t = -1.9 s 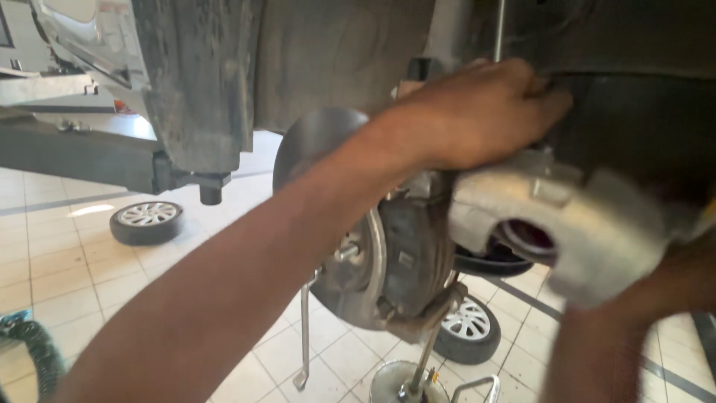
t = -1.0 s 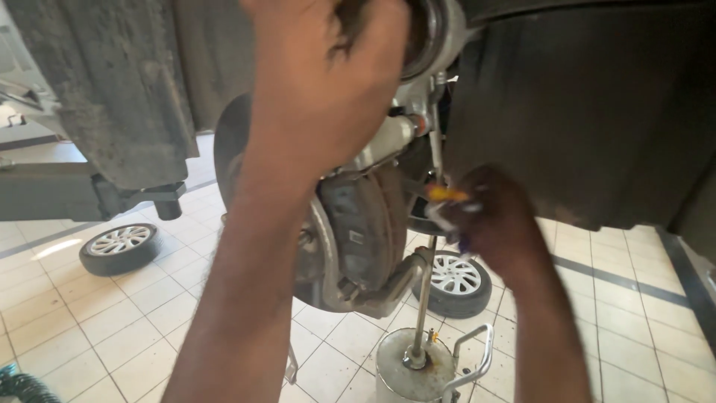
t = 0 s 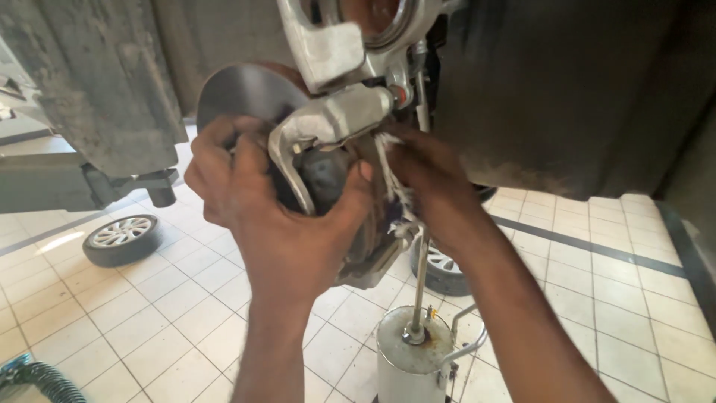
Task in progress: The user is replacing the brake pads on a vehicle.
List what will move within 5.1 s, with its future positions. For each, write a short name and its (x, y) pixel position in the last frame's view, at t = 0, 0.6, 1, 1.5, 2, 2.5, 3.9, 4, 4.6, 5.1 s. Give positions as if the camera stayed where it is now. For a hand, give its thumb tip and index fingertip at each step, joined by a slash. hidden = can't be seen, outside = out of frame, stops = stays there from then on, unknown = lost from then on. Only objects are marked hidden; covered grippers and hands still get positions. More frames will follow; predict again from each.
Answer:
grooved brake pad: hidden hidden hidden (427, 163) (420, 180) (419, 172) (420, 180) (424, 188) (528, 218) (493, 325)
dark-backed brake pad: (330, 185) (330, 185) (330, 185) (330, 185) (330, 185) (330, 185) (356, 180) (359, 189) (353, 209) (354, 212)
frayed white and blue rag: (394, 190) (409, 186) (420, 183) (432, 180) (435, 193) (432, 194) (439, 182) (450, 197) (568, 219) (530, 315)
right hand: (395, 156)/(378, 134) (523, 178)/(522, 158) (414, 158)/(418, 136) (421, 157)/(403, 118) (431, 165)/(390, 103) (425, 169)/(392, 131) (441, 159)/(415, 158) (448, 169)/(425, 161) (583, 193)/(548, 168) (533, 275)/(476, 266)

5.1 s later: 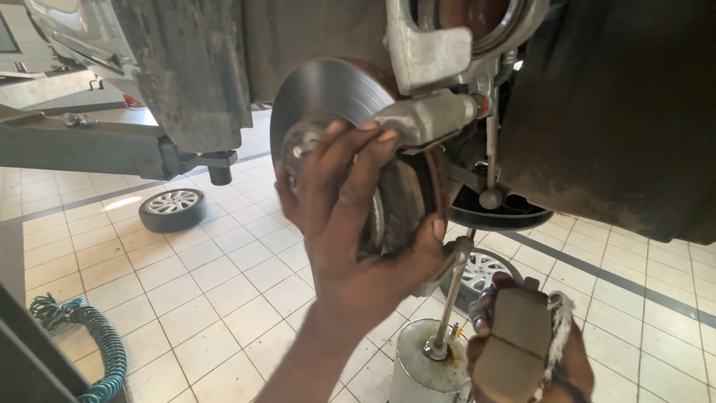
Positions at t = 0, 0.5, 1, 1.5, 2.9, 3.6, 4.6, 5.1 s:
grooved brake pad: (515, 345) (496, 295) (528, 345) (488, 402) outside outside outside outside
dark-backed brake pad: (401, 204) (419, 202) (443, 249) outside outside outside outside outside
frayed white and blue rag: (557, 341) (510, 262) (587, 346) outside outside outside outside outside
left hand: (432, 222)/(383, 142) (448, 225)/(397, 139) (466, 283)/(481, 250) (384, 387)/(409, 361) outside outside outside outside
right hand: (566, 300)/(504, 282) (510, 255)/(462, 183) (544, 296)/(520, 251) (529, 380)/(533, 372) outside outside outside outside

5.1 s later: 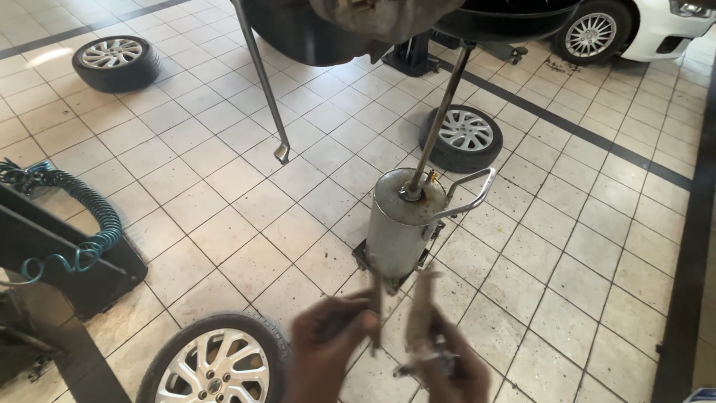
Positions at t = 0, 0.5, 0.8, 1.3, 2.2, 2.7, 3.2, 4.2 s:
grooved brake pad: (421, 311) (406, 310) (403, 304) (400, 304) (408, 297) (408, 287) (420, 275) (414, 275)
dark-backed brake pad: (376, 311) (395, 306) (393, 300) (389, 296) (397, 292) (397, 281) (385, 271) (402, 271)
frayed white and blue rag: (428, 362) (402, 366) (403, 352) (400, 362) (414, 349) (409, 331) (433, 330) (427, 321)
left hand: (372, 320)/(371, 306) (387, 325)/(389, 320) (381, 322)/(382, 316) (380, 314)/(380, 306) (386, 312)/(384, 300) (384, 304)/(383, 289) (363, 279)/(367, 274) (391, 297)/(387, 279)
right hand: (406, 351)/(415, 316) (405, 337)/(413, 307) (402, 341)/(411, 303) (407, 332)/(406, 303) (419, 328)/(427, 297) (428, 324)/(430, 295) (449, 296)/(430, 272) (416, 300)/(424, 266)

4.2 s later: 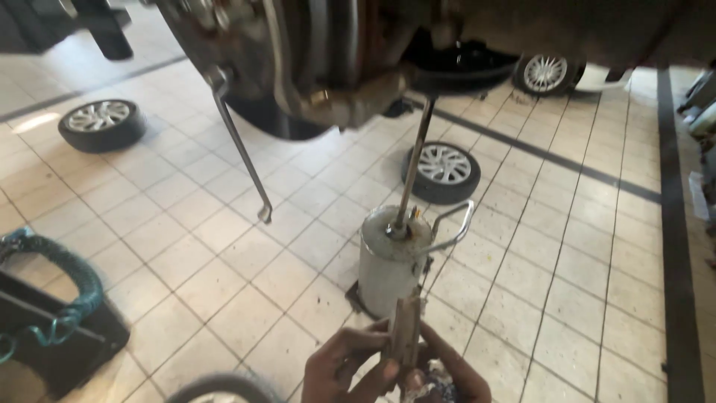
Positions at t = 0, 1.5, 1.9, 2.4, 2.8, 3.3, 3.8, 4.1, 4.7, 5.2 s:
grooved brake pad: (412, 334) (497, 142) outside outside outside (374, 4) (371, 9) (376, 18) (376, 17) (385, 19)
dark-backed brake pad: (398, 334) (219, 133) outside outside outside outside outside outside hidden hidden
frayed white and blue rag: (431, 385) (497, 223) (455, 39) (427, 48) (417, 37) (422, 46) (421, 59) (424, 66) (416, 74) (421, 62)
left hand: (390, 365)/(384, 344) (279, 138)/(286, 86) outside outside outside unknown
right hand: (416, 363)/(421, 323) (501, 237)/(490, 190) (469, 0)/outside (421, 8)/outside outside (405, 5)/outside (399, 28)/(377, 9) (396, 47)/(376, 30) (393, 50)/(369, 19) (406, 37)/(378, 6)

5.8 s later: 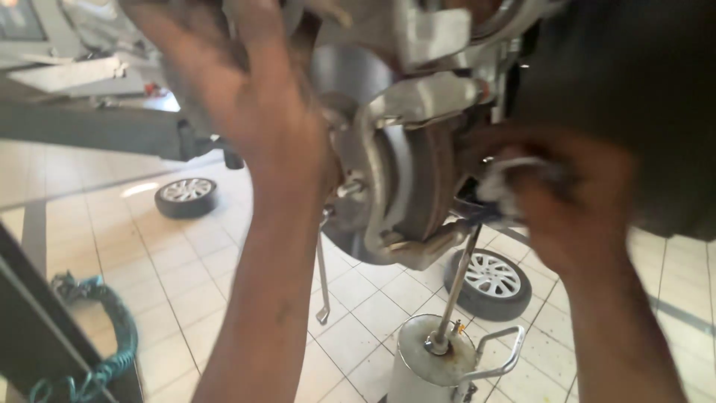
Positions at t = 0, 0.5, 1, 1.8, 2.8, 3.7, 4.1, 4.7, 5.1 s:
dark-backed brake pad: (319, 9) (413, 203) (402, 213) (400, 201) (395, 195) (404, 191) (402, 200) (404, 191) (400, 190)
frayed white and blue rag: (509, 190) (470, 285) (433, 294) (397, 281) (442, 273) (446, 281) (453, 278) (451, 275) (466, 269)
left hand: outside (406, 256)/(367, 149) (385, 274)/(367, 166) (361, 229)/(347, 176) (369, 224)/(339, 180) (395, 226)/(371, 196) (406, 236)/(361, 188) (392, 225)/(348, 174) (386, 230)/(341, 197)
right hand: (513, 173)/(491, 152) (457, 268)/(456, 214) (415, 289)/(430, 229) (391, 278)/(402, 218) (402, 274)/(435, 199) (406, 263)/(433, 213) (409, 267)/(436, 208) (418, 262)/(431, 209) (425, 254)/(440, 206)

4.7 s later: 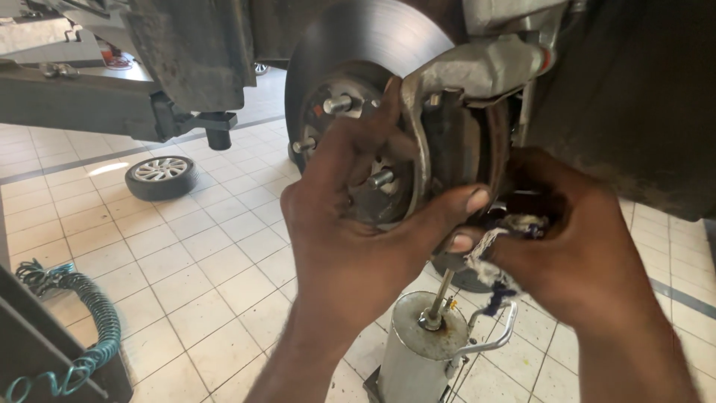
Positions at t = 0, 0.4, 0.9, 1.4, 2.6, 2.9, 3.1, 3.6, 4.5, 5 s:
silver brake caliper: (520, 13) (520, 13) (520, 13) (520, 13) (520, 13) (520, 13) (520, 13) (520, 13) (520, 13) outside
dark-backed brake pad: (453, 154) (448, 158) (450, 164) (450, 166) (441, 165) (440, 163) (439, 158) (457, 163) stops
frayed white and blue rag: (501, 252) (513, 245) (501, 258) (496, 256) (509, 258) (511, 257) (504, 250) (482, 226) (575, 245) (518, 264)
left hand: (470, 189)/(413, 124) (460, 195)/(405, 153) (462, 202)/(402, 161) (453, 204)/(392, 158) (477, 213)/(392, 97) (485, 205)/(381, 81) (491, 211)/(387, 76) (419, 231)/(442, 158) (449, 237)/(469, 188) outside
right hand: (464, 237)/(477, 178) (468, 228)/(481, 175) (457, 241)/(468, 160) (447, 252)/(470, 169) (474, 249)/(481, 186) (483, 244)/(480, 169) (477, 243)/(469, 169) (464, 218)/(472, 167) (541, 212)/(522, 184) (535, 219)/(501, 236)

